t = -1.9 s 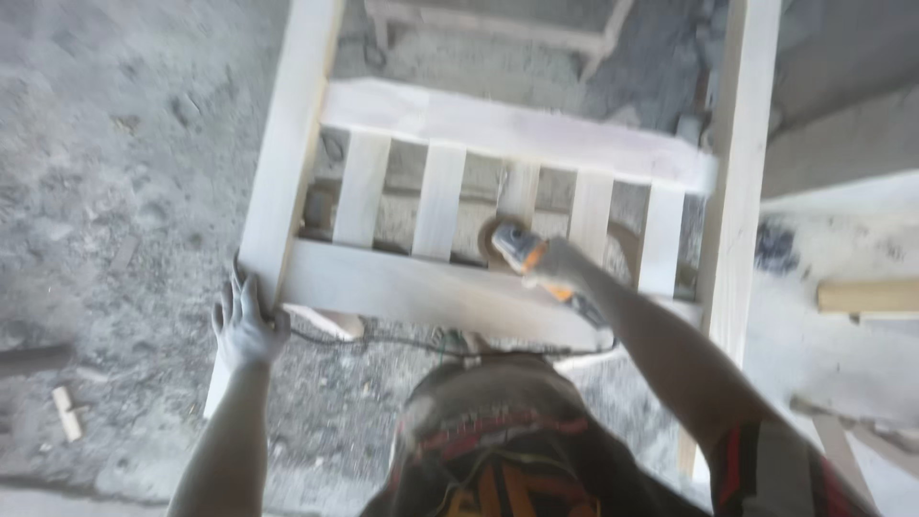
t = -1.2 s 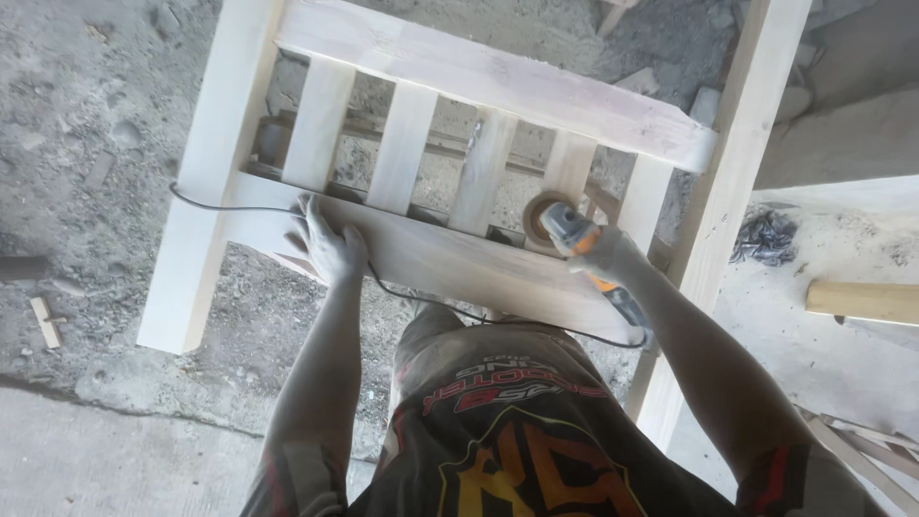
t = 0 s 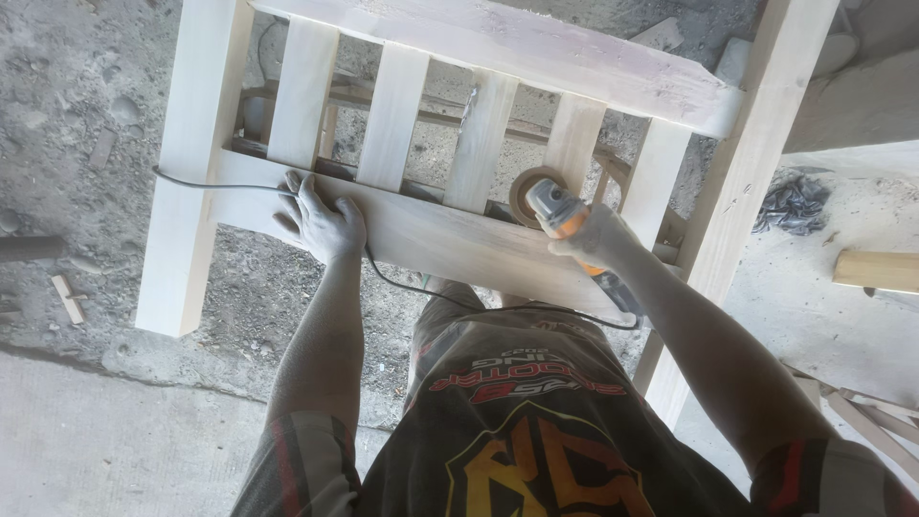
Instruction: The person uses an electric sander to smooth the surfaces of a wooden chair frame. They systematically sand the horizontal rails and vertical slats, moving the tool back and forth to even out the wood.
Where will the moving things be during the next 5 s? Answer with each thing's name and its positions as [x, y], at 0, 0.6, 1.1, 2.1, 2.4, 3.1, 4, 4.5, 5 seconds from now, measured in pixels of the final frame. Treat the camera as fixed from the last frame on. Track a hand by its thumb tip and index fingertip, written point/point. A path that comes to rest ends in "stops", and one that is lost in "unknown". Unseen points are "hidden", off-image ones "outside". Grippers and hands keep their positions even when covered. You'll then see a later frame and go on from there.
orange and grey electric disc sander: [570, 225] [584, 227] [601, 234] [601, 190] [580, 205] [550, 236] [588, 169] [577, 158] [564, 224]
left hand: [339, 202]/[305, 174] [342, 204]/[309, 176] [333, 202]/[299, 173] [508, 232]/[507, 233] [492, 202]/[492, 194] [319, 183]/[309, 170] [324, 180]/[315, 166] stops
right hand: [553, 251]/[575, 231] [560, 256]/[581, 235] [573, 261]/[591, 245] [578, 223]/[594, 195] [568, 240]/[587, 223] [533, 263]/[555, 241] [560, 201]/[579, 176] [554, 190]/[571, 163] [547, 249]/[562, 228]

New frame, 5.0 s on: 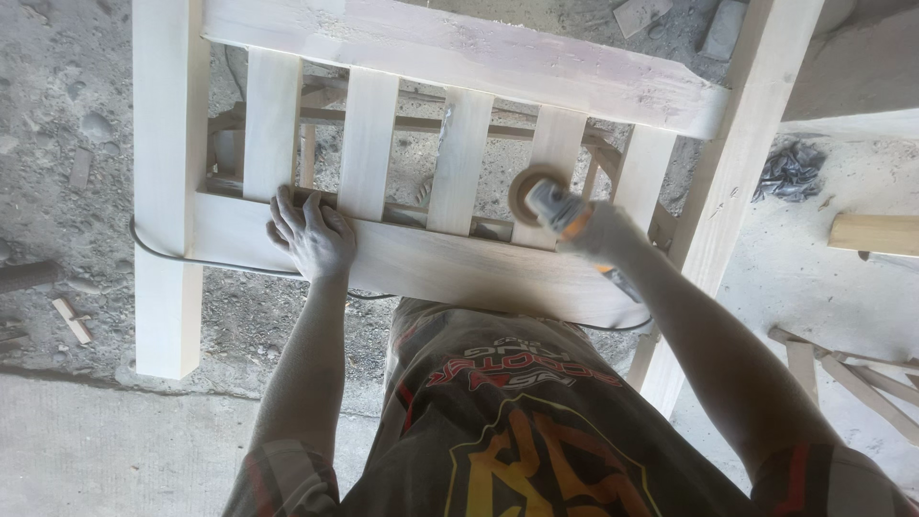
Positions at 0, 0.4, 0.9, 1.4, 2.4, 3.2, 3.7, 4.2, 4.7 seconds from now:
orange and grey electric disc sander: [574, 224] [582, 174] [554, 228] [568, 225] [582, 171] [599, 167] [585, 192] [574, 237] [600, 188]
right hand: [559, 253]/[573, 227] [565, 213]/[576, 161] [543, 258]/[562, 233] [551, 251]/[568, 228] [562, 205]/[573, 176] [578, 202]/[595, 184] [564, 225]/[568, 188] [560, 266]/[577, 240] [573, 225]/[594, 208]

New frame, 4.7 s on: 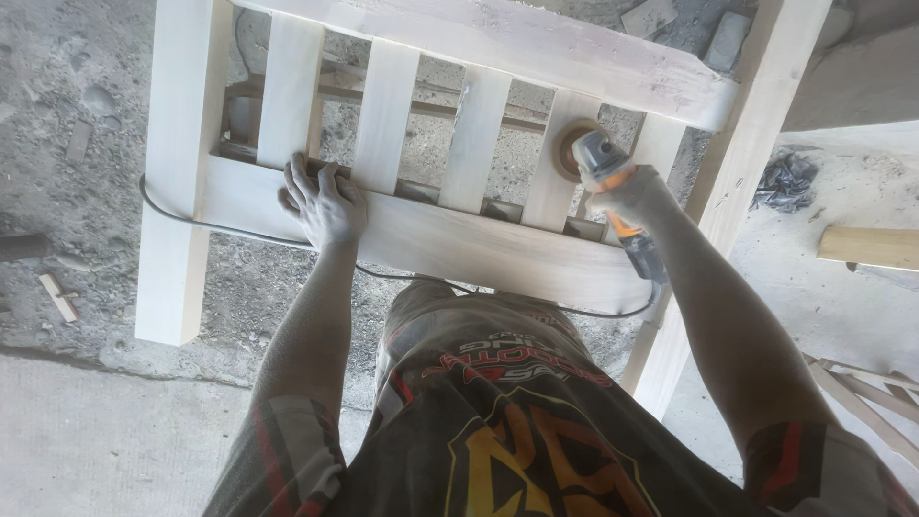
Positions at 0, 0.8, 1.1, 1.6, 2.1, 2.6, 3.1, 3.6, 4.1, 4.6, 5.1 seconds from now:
orange and grey electric disc sander: [615, 181] [609, 135] [633, 148] [589, 150] [634, 187] [622, 220] [604, 223] [600, 233] [563, 220] [589, 235] [592, 225]
left hand: [339, 183]/[334, 171] [340, 180]/[335, 168] [343, 183]/[337, 169] [327, 175]/[323, 168] [521, 229]/[519, 179] [572, 246]/[610, 198] [555, 240]/[596, 195] [545, 244]/[592, 201] [506, 234]/[557, 187] [530, 242]/[582, 198] [533, 238]/[585, 189]
right hand: [587, 215]/[607, 201] [591, 177]/[605, 151] [616, 185]/[615, 161] [568, 186]/[583, 155] [628, 187]/[624, 172] [615, 204]/[607, 202] [599, 205]/[586, 205] [600, 213]/[587, 212] [566, 199]/[553, 203] [589, 214]/[571, 215] [590, 202]/[577, 204]

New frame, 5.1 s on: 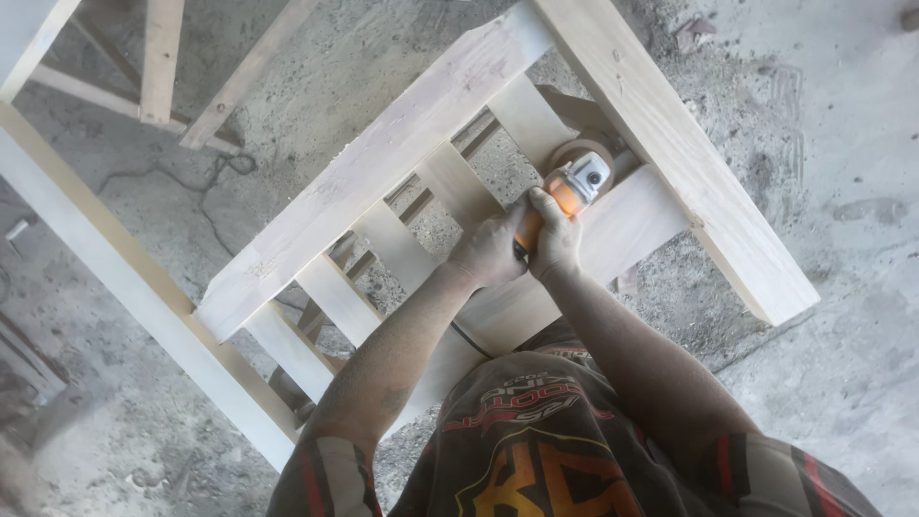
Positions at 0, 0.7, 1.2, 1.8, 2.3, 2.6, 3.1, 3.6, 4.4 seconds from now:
orange and grey electric disc sander: [563, 198] [520, 125] [508, 135] [530, 180] [509, 155] [545, 189] [546, 123] [495, 143] [521, 92]
left hand: [525, 259]/[526, 180] [496, 198]/[479, 117] [482, 217]/[470, 136] [495, 249]/[494, 175] [476, 227]/[467, 148] [503, 251]/[509, 175] [509, 189]/[511, 108] [467, 223]/[459, 145] [492, 173]/[483, 95]
right hand: [537, 192]/[538, 188] [496, 120]/[499, 118] [483, 138]/[490, 132] [506, 176]/[511, 172] [480, 153]/[487, 148] [522, 184]/[525, 181] [524, 114]/[526, 112] [468, 146]/[476, 141] [493, 88]/[499, 88]

